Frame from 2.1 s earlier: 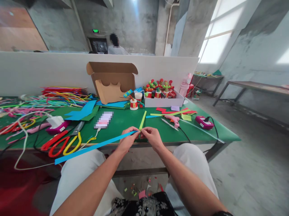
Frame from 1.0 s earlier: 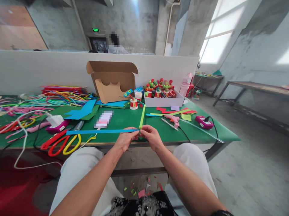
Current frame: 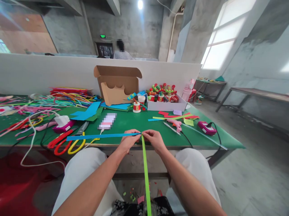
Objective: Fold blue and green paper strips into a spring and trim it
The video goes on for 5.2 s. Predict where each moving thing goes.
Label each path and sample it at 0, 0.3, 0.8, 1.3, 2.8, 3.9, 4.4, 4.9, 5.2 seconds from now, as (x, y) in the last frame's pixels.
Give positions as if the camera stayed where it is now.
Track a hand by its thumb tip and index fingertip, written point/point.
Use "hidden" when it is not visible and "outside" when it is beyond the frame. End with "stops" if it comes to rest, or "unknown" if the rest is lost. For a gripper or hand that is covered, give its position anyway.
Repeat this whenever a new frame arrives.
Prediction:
joined blue and green paper strips: (142, 134) (141, 134) (140, 134) (146, 129) (144, 132) (143, 131) stops
right hand: (141, 133)/(142, 134) (142, 133)/(142, 135) (141, 134)/(141, 136) (146, 128)/(147, 130) (143, 132)/(145, 133) (142, 133)/(144, 134) (145, 131)/(145, 133) (140, 134)/(141, 135) (141, 133)/(142, 134)

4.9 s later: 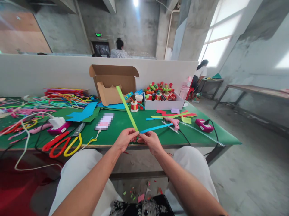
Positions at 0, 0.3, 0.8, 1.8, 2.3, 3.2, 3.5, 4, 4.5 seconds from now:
left hand: (141, 132)/(138, 135) (141, 131)/(139, 133) (138, 129)/(134, 131) (134, 130)/(132, 131) (141, 132)/(137, 133) (142, 131)/(139, 133) (141, 132)/(139, 133) (143, 132)/(140, 133) (141, 133)/(138, 136)
right hand: (138, 133)/(139, 135) (139, 132)/(140, 133) (149, 124)/(149, 127) (163, 117)/(160, 122) (141, 132)/(141, 132) (140, 132)/(141, 133) (139, 132)/(140, 131) (141, 130)/(141, 132) (139, 133)/(141, 134)

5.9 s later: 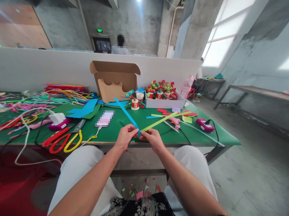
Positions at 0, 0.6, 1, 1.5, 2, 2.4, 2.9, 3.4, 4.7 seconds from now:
left hand: (142, 129)/(136, 131) (143, 130)/(140, 134) (142, 129)/(139, 135) (140, 125)/(139, 130) (141, 128)/(138, 129) (141, 129)/(139, 129) (142, 130)/(140, 130) (144, 132)/(142, 129) (143, 131)/(139, 133)

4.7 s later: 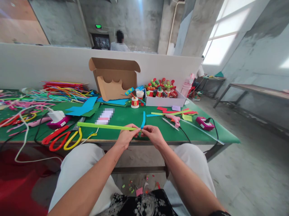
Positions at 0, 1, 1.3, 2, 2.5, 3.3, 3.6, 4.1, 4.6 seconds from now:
joined blue and green paper strips: (141, 128) (141, 128) (142, 129) (147, 124) (145, 135) (146, 135) (146, 133) (143, 128) (140, 130)
left hand: (143, 129)/(139, 131) (143, 129)/(139, 131) (144, 129)/(139, 132) (134, 128)/(134, 126) (144, 138)/(144, 135) (143, 137)/(145, 135) (142, 133)/(144, 137) (140, 131)/(142, 136) (142, 130)/(139, 132)
right hand: (140, 130)/(141, 130) (141, 128)/(142, 129) (143, 125)/(145, 130) (175, 111)/(178, 117) (168, 114)/(173, 119) (169, 115)/(176, 120) (170, 113)/(173, 118) (142, 128)/(142, 132) (140, 130)/(140, 133)

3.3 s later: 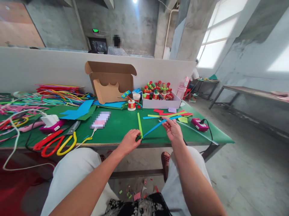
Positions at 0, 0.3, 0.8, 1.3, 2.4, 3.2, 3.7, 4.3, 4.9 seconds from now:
joined blue and green paper strips: (142, 137) (142, 135) (139, 131) (136, 132) stops
left hand: (139, 139)/(141, 138) (138, 136)/(140, 139) (137, 134)/(138, 139) (138, 132)/(135, 134) (137, 131)/(135, 133) (138, 131)/(136, 132) (139, 133)/(135, 131) (137, 133)/(135, 136) (137, 133)/(135, 136)
right hand: (165, 116)/(171, 121) (165, 115)/(169, 120) (138, 130)/(138, 134) (135, 132)/(136, 135) (138, 130)/(138, 132) (136, 131)/(138, 133) (137, 131)/(138, 133) (138, 130)/(137, 132) (136, 132)/(137, 134)

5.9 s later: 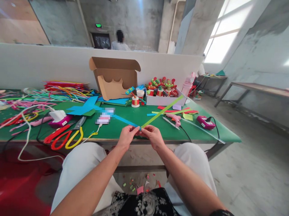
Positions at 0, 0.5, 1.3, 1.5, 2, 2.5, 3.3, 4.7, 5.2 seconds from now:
left hand: (142, 126)/(139, 131) (142, 128)/(140, 129) (142, 128)/(139, 130) (143, 128)/(140, 131) (143, 128)/(141, 131) (146, 130)/(144, 129) (141, 128)/(139, 131) (140, 128)/(138, 131) (143, 127)/(141, 128)

